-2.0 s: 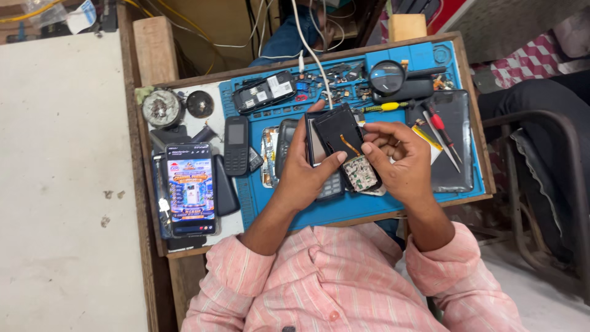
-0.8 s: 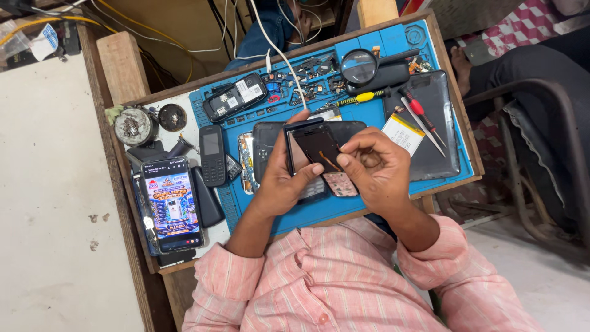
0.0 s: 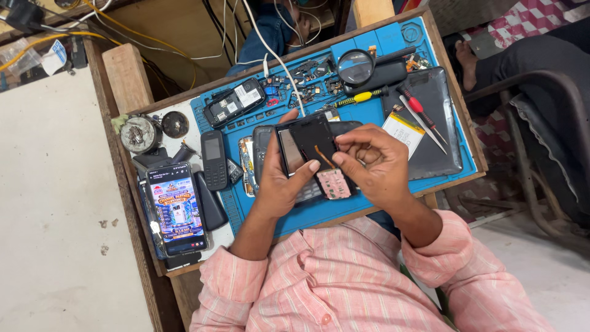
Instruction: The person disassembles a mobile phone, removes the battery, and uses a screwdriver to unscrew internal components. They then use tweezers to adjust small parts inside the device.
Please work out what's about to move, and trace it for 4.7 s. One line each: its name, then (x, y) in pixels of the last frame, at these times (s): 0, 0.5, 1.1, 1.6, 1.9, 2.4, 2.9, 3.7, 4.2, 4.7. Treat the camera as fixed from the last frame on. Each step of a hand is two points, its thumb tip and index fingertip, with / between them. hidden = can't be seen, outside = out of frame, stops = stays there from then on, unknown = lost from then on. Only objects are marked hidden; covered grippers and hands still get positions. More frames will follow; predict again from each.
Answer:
right hand: (338, 156)/(343, 138) (347, 139)/(344, 131) (344, 139)/(344, 131) (343, 145)/(348, 131) (343, 143)/(350, 130) (341, 140)/(348, 130) (349, 136)/(347, 129) (343, 152)/(343, 134) (348, 143)/(347, 131) (345, 141)/(346, 123)

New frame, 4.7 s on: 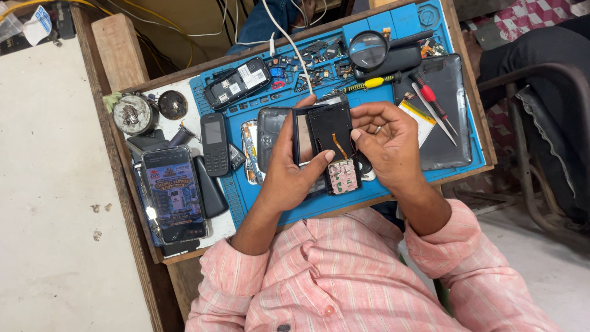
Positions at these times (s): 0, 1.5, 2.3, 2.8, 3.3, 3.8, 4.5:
left hand: (331, 155)/(313, 99) (325, 151)/(300, 95) (324, 151)/(299, 94) (313, 139)/(303, 96) (322, 148)/(304, 100) (318, 144)/(306, 99) (327, 148)/(305, 100)
right hand: (353, 131)/(355, 112) (373, 231)/(374, 224) (363, 127)/(362, 111) (350, 132)/(356, 106) (348, 136)/(354, 109) (348, 137)/(353, 111) (355, 132)/(364, 108)

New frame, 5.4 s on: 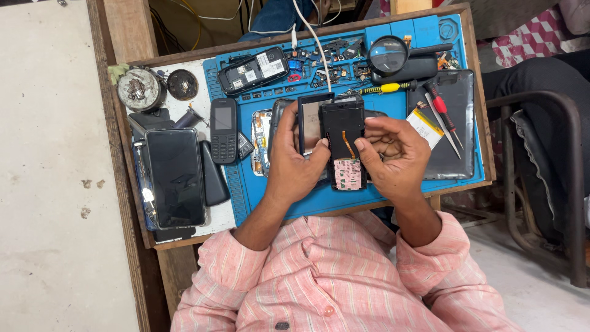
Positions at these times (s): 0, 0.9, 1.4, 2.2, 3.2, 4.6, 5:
black phone body with exposed circuit board: (344, 146) (343, 148) (344, 147) (340, 149) (343, 147) (356, 151) (343, 157)
phone front cover with keypad: (312, 137) (307, 139) (308, 141) (306, 140) (308, 139) (316, 116) (307, 118)
left hand: (327, 140)/(315, 103) (331, 138)/(322, 115) (328, 141)/(321, 115) (325, 137)/(320, 112) (324, 141)/(320, 113) (309, 122)/(299, 93) (338, 166)/(338, 145)
right hand: (360, 140)/(371, 120) (359, 144)/(369, 125) (359, 141)/(370, 121) (356, 143)/(365, 122) (359, 139)/(370, 117) (371, 145)/(370, 100) (364, 150)/(369, 108)

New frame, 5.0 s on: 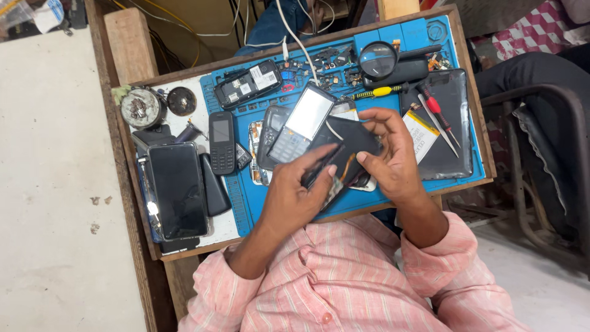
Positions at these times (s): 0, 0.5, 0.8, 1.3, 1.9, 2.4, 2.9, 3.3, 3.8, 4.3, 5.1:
black phone body with exposed circuit board: (339, 160) (340, 171) (342, 170) (345, 170) (343, 170) (347, 172) (345, 171) (345, 170) (345, 172) (345, 174) (345, 180)
left hand: (334, 168)/(333, 148) (329, 178)/(330, 163) (333, 179)/(335, 164) (338, 178)/(338, 163) (337, 176)/(339, 163) (342, 178)/(340, 163) (338, 174)/(338, 168) (338, 175)/(338, 171) (336, 176)/(332, 174) (337, 179)/(334, 176) (333, 176)/(333, 178)
right hand: (360, 152)/(363, 110) (347, 169)/(343, 155) (347, 168)/(346, 159) (351, 167)/(350, 159) (351, 168)/(349, 157) (353, 168)/(352, 160) (353, 169)/(350, 159) (352, 170)/(349, 160) (350, 171)/(349, 163) (348, 173)/(348, 165) (352, 170)/(345, 155)

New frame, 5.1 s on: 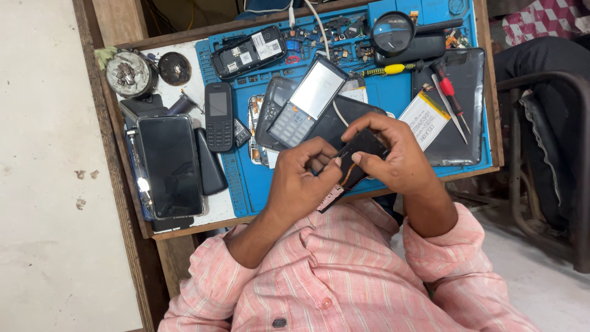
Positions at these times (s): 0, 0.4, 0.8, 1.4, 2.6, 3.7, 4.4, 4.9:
black phone body with exposed circuit board: (350, 166) (336, 150) (302, 145) (309, 149) (307, 151) (305, 150) (309, 150) (310, 151)
left hand: (338, 162)/(337, 164) (306, 147)/(303, 115) (318, 152)/(300, 110) (318, 160)/(312, 128) (317, 162)/(313, 135) stops
right hand: (358, 156)/(351, 140) (369, 132)/(373, 125) (338, 158)/(333, 149) (341, 162)/(337, 150) (335, 162)/(335, 154) (336, 162)/(333, 152) (336, 161)/(335, 153) (335, 157)/(335, 155)

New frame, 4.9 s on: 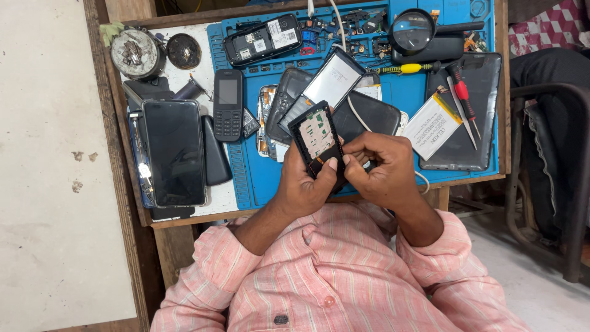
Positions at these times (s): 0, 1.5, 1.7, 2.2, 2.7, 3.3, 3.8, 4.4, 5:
black phone body with exposed circuit board: (321, 146) (326, 145) (333, 146) (329, 147) (332, 150) (333, 151) (333, 152) (333, 153) (329, 148)
left hand: (331, 161)/(327, 130) (339, 159)/(334, 125) (345, 161)/(344, 123) (341, 163)/(345, 124) (342, 163)/(348, 124) (342, 165)/(346, 124) (344, 165)/(344, 121) (344, 168)/(347, 125) (341, 162)/(339, 116)
right hand: (347, 154)/(347, 151) (353, 152)/(355, 132) (353, 149)/(354, 130) (353, 152)/(348, 132) (352, 152)/(352, 142) (354, 149)/(352, 144) (356, 149)/(354, 146) (356, 146)/(354, 146) (349, 142)/(352, 141)

